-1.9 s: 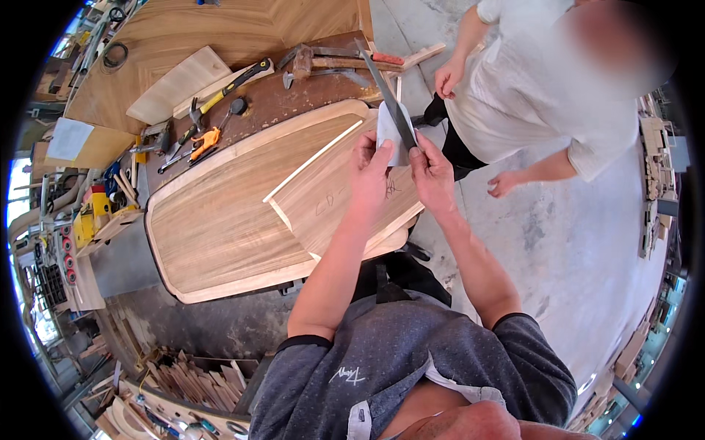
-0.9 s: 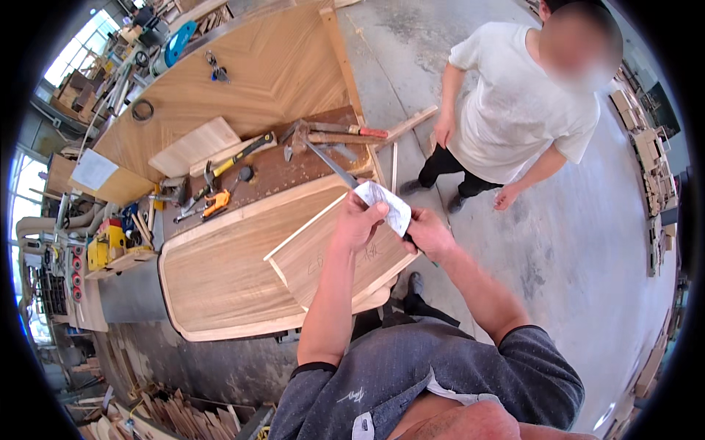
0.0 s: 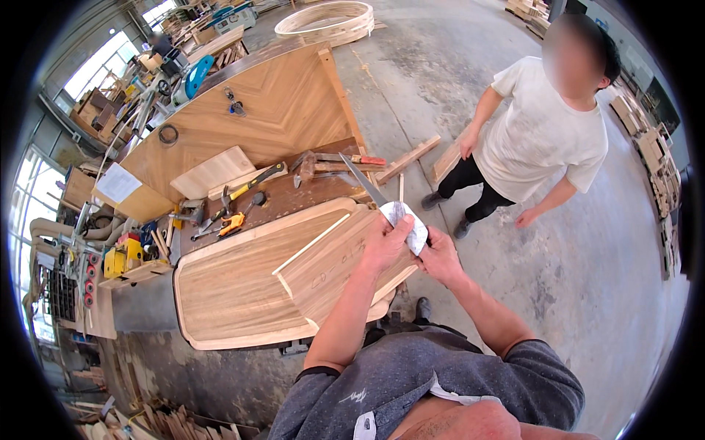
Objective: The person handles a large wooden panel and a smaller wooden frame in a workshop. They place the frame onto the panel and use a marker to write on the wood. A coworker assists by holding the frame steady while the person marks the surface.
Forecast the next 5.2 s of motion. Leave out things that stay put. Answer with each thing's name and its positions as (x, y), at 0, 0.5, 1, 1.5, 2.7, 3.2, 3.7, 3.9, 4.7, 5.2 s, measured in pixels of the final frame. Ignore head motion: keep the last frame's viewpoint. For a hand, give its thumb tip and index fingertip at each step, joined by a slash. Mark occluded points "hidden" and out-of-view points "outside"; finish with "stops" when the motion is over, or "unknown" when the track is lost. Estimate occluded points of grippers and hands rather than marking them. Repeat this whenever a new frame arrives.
metal file with green handle: (394, 216) (395, 220) (414, 241) (441, 251) (426, 240) (420, 230) stops
white piece of sandpaper: (408, 224) (402, 225) (412, 238) (430, 232) (418, 234) (414, 226) stops
small wooden panel with handwriting: (342, 266) (342, 266) (342, 266) (342, 266) (363, 266) (361, 268) stops
left hand: (410, 217)/(411, 218) (401, 221)/(398, 208) (410, 233)/(416, 218) (395, 237)/(382, 226) (382, 235)/(365, 225) stops
right hand: (411, 237)/(408, 240) (416, 245)/(414, 245) (431, 240)/(419, 247) (440, 240)/(434, 238) (421, 232)/(416, 238) (418, 225)/(416, 231) (417, 224)/(415, 232) (420, 225)/(418, 231) (417, 222)/(418, 226) (417, 219)/(416, 230)

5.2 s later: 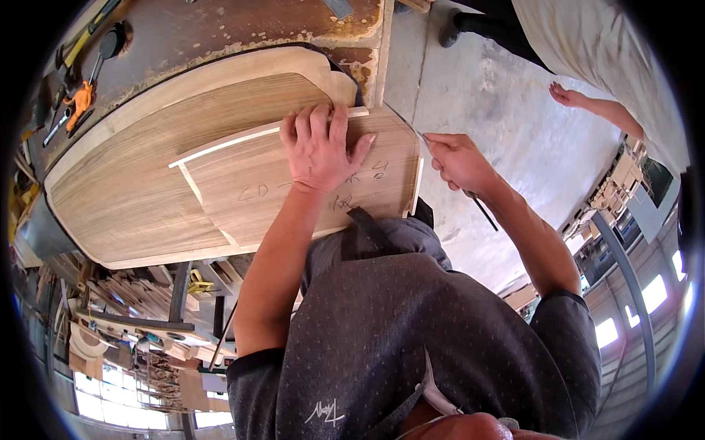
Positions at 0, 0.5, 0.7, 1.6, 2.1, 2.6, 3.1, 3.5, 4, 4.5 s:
metal file with green handle: (434, 156) (435, 152) (431, 152) (431, 170) (432, 161) (433, 147) (437, 147) (436, 138) (440, 143) (438, 131)
white piece of sandpaper: (423, 140) (423, 137) (421, 138) (423, 152) (423, 147) (419, 134) (422, 131) (419, 123) (420, 128) (415, 118)
small wooden panel with handwriting: (302, 181) (301, 182) (300, 181) (303, 182) (304, 183) (304, 183) (303, 165) (301, 164) (298, 163) (295, 158)
left hand: (369, 134)/(344, 104) (370, 135)/(345, 103) (370, 135)/(344, 103) (369, 134)/(343, 103) (368, 134)/(344, 103) (367, 133)/(345, 102) (383, 133)/(374, 102) stops
right hand: (432, 142)/(420, 149) (430, 140)/(418, 140) (431, 142)/(417, 141) (430, 151)/(415, 152) (431, 146)/(421, 156) (427, 135)/(416, 141) (428, 132)/(416, 126) (426, 126)/(416, 131) (429, 125)/(432, 142) (428, 121)/(433, 137)

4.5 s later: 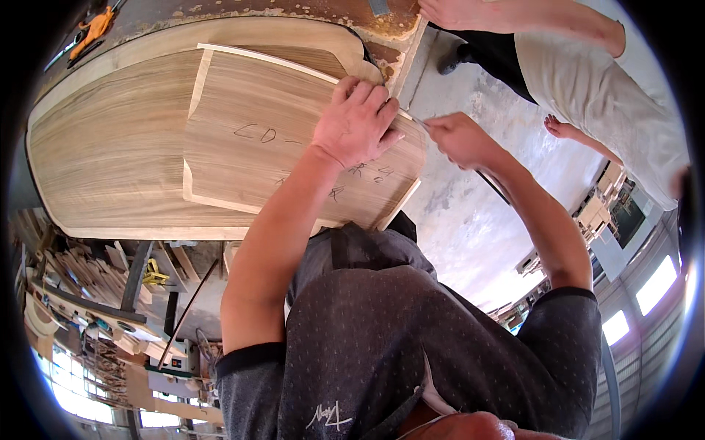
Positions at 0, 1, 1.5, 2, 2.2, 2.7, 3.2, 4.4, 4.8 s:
metal file with green handle: (444, 141) (439, 139) (440, 143) (438, 137) (445, 142) (446, 145) (437, 154) (435, 179) (431, 164)
white piece of sandpaper: (424, 125) (421, 122) (425, 127) (419, 120) (423, 126) (427, 128) (422, 131) (428, 148) (414, 136)
small wooden panel with handwriting: (300, 141) (300, 139) (299, 139) (300, 140) (301, 141) (303, 142) (308, 152) (335, 154) (328, 153)
left hand: (396, 134)/(393, 103) (396, 135)/(394, 104) (397, 133)/(394, 103) (398, 135)/(393, 104) (398, 134)/(395, 103) (396, 133)/(392, 104) (392, 132)/(389, 102) (375, 121)/(382, 109) (389, 125)/(394, 118)
right hand: (437, 130)/(438, 146) (432, 129)/(431, 146) (437, 135)/(436, 152) (435, 131)/(433, 145) (431, 130)/(420, 137) (432, 133)/(427, 144) (432, 140)/(426, 153) (441, 166)/(423, 154) (426, 146)/(416, 151)

